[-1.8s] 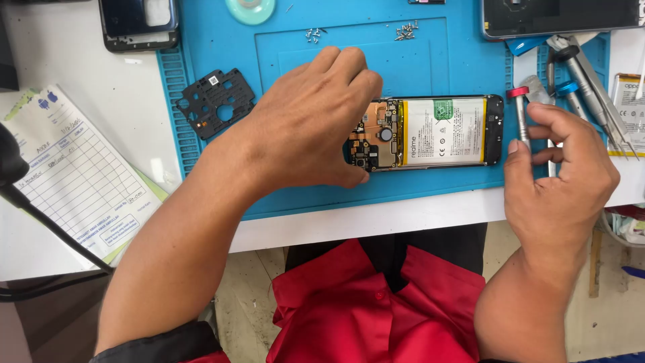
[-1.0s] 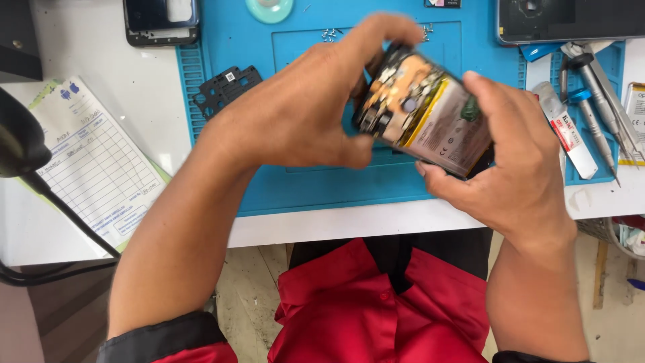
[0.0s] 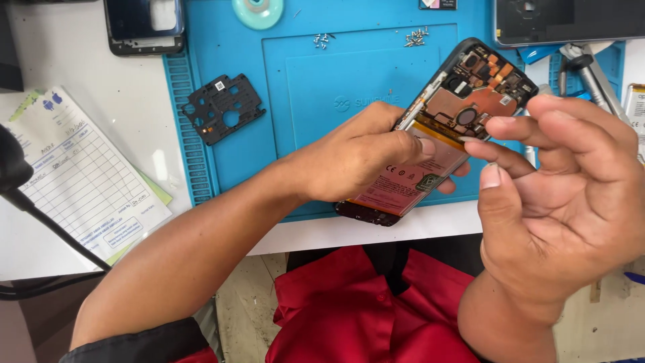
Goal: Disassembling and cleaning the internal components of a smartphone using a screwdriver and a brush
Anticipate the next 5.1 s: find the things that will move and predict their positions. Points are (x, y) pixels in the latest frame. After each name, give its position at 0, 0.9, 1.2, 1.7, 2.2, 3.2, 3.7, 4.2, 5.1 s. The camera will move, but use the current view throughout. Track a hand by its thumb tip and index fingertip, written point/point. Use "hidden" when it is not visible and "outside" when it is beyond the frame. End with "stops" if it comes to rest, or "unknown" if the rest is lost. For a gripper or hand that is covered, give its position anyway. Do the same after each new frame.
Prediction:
opened black smartphone: (439, 131) (431, 140) stops
left hand: (427, 150)/(462, 157) (427, 155)/(452, 174) (429, 156)/(443, 174) (428, 152)/(449, 172) (425, 153)/(441, 174) (426, 155)/(444, 177) (426, 152)/(454, 165) (425, 150)/(453, 161) (429, 151)/(431, 167)
right hand: (498, 154)/(553, 121) (512, 154)/(541, 125) (507, 159)/(540, 128) (506, 162)/(551, 128) (480, 178)/(522, 138) (490, 164)/(557, 117) (494, 164)/(561, 127) (488, 170)/(531, 134) (454, 163)/(479, 106)

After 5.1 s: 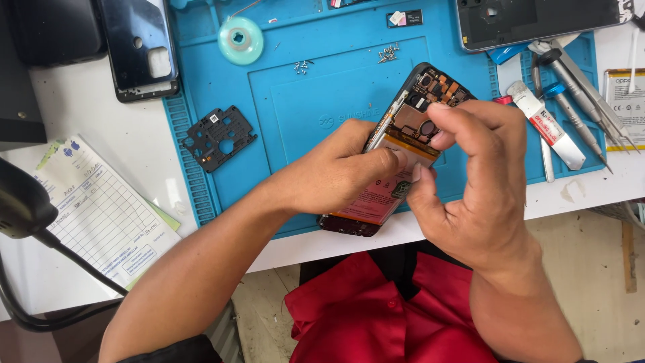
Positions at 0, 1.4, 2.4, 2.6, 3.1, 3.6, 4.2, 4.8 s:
opened black smartphone: (401, 148) (411, 134) (433, 149) (434, 149) (425, 148) stops
left hand: (403, 157)/(408, 171) (424, 176)/(407, 63) (419, 219)/(429, 90) (418, 218)/(429, 89) (406, 211)/(425, 88) (410, 205)/(423, 85) (413, 203)/(422, 87) (407, 210)/(424, 90)
right hand: (430, 166)/(439, 113) (383, 211)/(408, 146) (432, 191)/(436, 188) (433, 190)/(435, 185) (425, 186)/(430, 186) (420, 180)/(423, 183) (421, 180)/(424, 186) (439, 175)/(437, 195)

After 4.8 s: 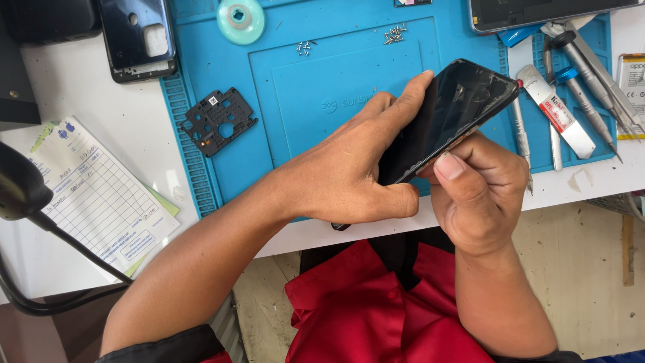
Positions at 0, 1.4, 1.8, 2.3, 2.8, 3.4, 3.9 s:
left hand: (411, 197)/(431, 72) (410, 200)/(433, 74) (410, 200)/(435, 76) (410, 205)/(439, 82) stops
right hand: (445, 161)/(442, 182) (446, 163)/(437, 182) (450, 165)/(440, 184) (468, 161)/(434, 178) stops

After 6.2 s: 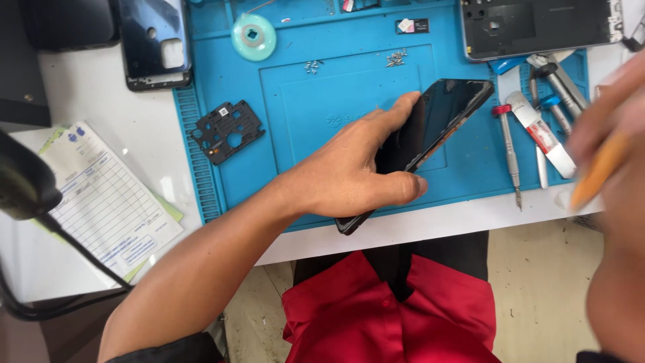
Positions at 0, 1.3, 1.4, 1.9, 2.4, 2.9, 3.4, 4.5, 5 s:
small wooden brush: hidden (495, 169) (453, 183) (472, 178) (506, 165) (506, 167) (463, 178) (458, 177) (514, 147)
left hand: (420, 185)/(415, 91) (424, 191)/(422, 96) (423, 191)/(423, 96) (421, 191)/(422, 94) (421, 190)/(422, 95) (421, 193)/(424, 98) stops

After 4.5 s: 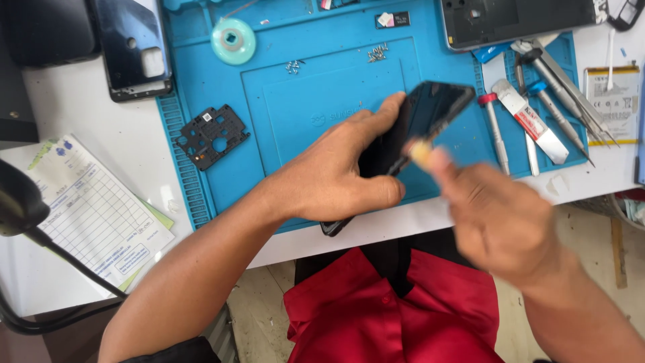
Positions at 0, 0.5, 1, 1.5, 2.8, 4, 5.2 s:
small wooden brush: (436, 169) (488, 135) (410, 187) (487, 128) (451, 157) (503, 138) (424, 175)
right hand: (459, 176)/(452, 153) (496, 149)/(498, 119) (440, 196)/(427, 170) (492, 141)/(495, 109) (461, 168)/(457, 138) (499, 148)/(514, 106) (442, 192)/(432, 166)

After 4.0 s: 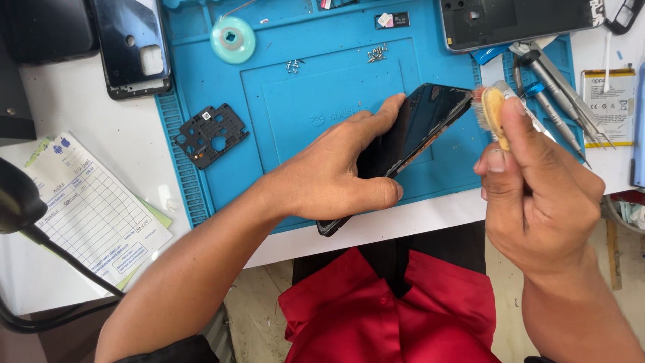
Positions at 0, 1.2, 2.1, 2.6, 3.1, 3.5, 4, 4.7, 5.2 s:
small wooden brush: (502, 138) (423, 175) (475, 157) (434, 183) (443, 188) (479, 168) (467, 181) (430, 186) (427, 192)
right hand: (498, 149)/(513, 107) (441, 192)/(431, 166) (477, 170)/(484, 138) (453, 192)/(445, 167) (451, 204)/(444, 164) (481, 183)/(486, 137) (475, 197)/(467, 150) (453, 199)/(433, 169) (461, 197)/(439, 168)

